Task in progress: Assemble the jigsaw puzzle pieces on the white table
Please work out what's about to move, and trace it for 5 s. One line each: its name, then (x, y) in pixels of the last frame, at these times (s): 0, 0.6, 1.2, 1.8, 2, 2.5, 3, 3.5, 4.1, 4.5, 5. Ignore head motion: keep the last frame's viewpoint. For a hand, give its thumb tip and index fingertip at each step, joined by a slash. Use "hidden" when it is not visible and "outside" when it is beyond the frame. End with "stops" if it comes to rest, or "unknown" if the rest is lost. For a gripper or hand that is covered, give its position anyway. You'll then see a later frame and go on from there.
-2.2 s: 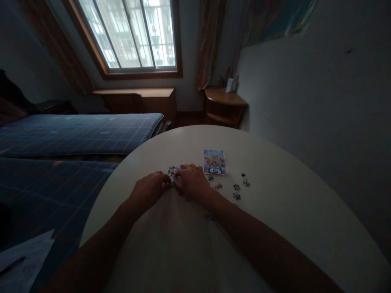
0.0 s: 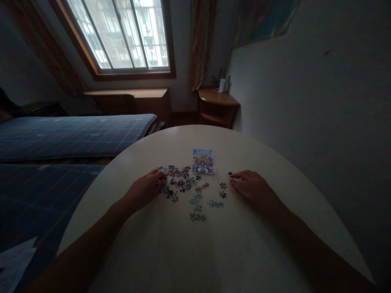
light blue puzzle piece: (193, 216) (193, 216) (193, 216) (196, 217) (196, 217) (199, 215) (200, 215) (201, 216) (201, 216) (202, 214) (200, 213)
left hand: (163, 181)/(165, 181) (170, 181)/(171, 180) (200, 201)/(197, 198) (195, 215)/(197, 211) (193, 217)/(197, 215) (194, 218)/(201, 217) (196, 217)/(201, 217) (196, 218)/(201, 219) (197, 218)/(202, 219) (199, 216)/(202, 216) (198, 215)/(201, 215)
right hand: (233, 182)/(230, 178) (234, 179)/(228, 173) (202, 211)/(202, 201) (214, 221)/(209, 214) (216, 220)/(208, 215) (210, 223)/(205, 219) (209, 223)/(206, 215) (209, 222)/(208, 215) (209, 223)/(208, 215) (209, 220)/(207, 212) (209, 220)/(207, 212)

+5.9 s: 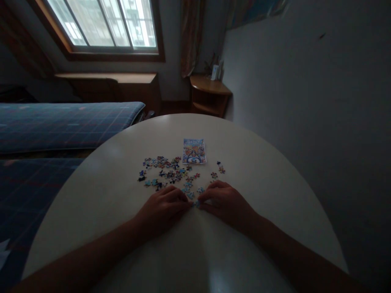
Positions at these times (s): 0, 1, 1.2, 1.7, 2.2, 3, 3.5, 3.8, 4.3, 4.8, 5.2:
light blue puzzle piece: (192, 204) (189, 205) (189, 205) (189, 205) (188, 204) (188, 204) (188, 204) (188, 204) (187, 202) (188, 196) (188, 197)
left hand: (187, 208)/(192, 207) (187, 208)/(189, 209) (187, 207)/(190, 209) (188, 207)/(190, 209) (183, 208)/(183, 207) (183, 208)/(183, 205) (181, 205)/(181, 206) (181, 205)/(181, 207) (181, 205)/(186, 201) (188, 204)/(189, 206) (188, 202)/(189, 207)
right hand: (201, 205)/(199, 202) (203, 207)/(200, 201) (202, 207)/(199, 201) (202, 207)/(198, 201) (202, 207)/(198, 201) (202, 207)/(198, 201) (203, 206)/(199, 200) (204, 205)/(201, 200) (197, 205)/(195, 203) (194, 198)/(191, 193) (194, 197)/(189, 193)

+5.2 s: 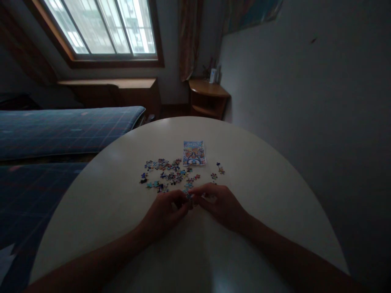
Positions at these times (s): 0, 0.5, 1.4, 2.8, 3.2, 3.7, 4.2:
light blue puzzle piece: (189, 198) (191, 205) (195, 210) stops
left hand: (189, 203)/(190, 207) (183, 208)/(187, 207) (188, 210)/(190, 210) (188, 208)/(189, 206) (188, 209)/(189, 206) (183, 206)/(188, 207) (182, 200)/(187, 201)
right hand: (194, 198)/(189, 194) (195, 206)/(193, 201) (212, 206)/(204, 197) (215, 199)/(207, 200) (214, 207)/(207, 199) (214, 206)/(209, 201) (212, 206)/(209, 203)

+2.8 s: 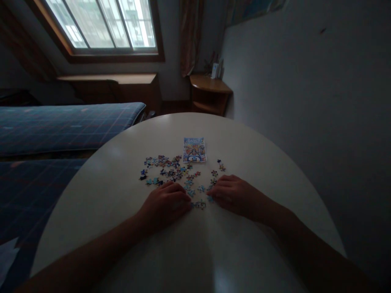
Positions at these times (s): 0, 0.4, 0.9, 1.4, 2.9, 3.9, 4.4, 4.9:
blue puzzle piece: (210, 198) (210, 198) (211, 199) (210, 201) (189, 206) (191, 202) stops
left hand: (188, 205)/(189, 203) (188, 206)/(189, 203) (183, 203)/(188, 203) (182, 197)/(187, 198) (183, 209)/(188, 208) (185, 204)/(191, 201) stops
right hand: (216, 196)/(208, 197) (215, 204)/(208, 196) (214, 203)/(209, 199) (212, 203)/(209, 201) (196, 209)/(194, 207) (197, 205)/(197, 206) stops

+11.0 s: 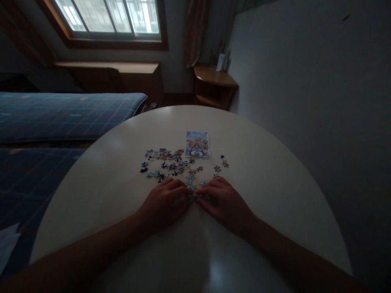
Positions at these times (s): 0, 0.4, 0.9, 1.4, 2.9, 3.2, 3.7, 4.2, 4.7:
left hand: (188, 199)/(192, 196) (189, 200)/(192, 199) (190, 200)/(192, 201) (184, 197)/(188, 195) (181, 190)/(188, 187) (186, 197)/(191, 197) (185, 199)/(193, 197) (186, 205)/(197, 203) (188, 202)/(198, 197)
right hand: (198, 201)/(195, 195) (199, 203)/(195, 197) (199, 202)/(194, 199) (201, 203)/(199, 195) (218, 189)/(211, 179) (216, 186)/(214, 184) (217, 190)/(214, 183) (216, 189)/(214, 184) (216, 187)/(214, 184)

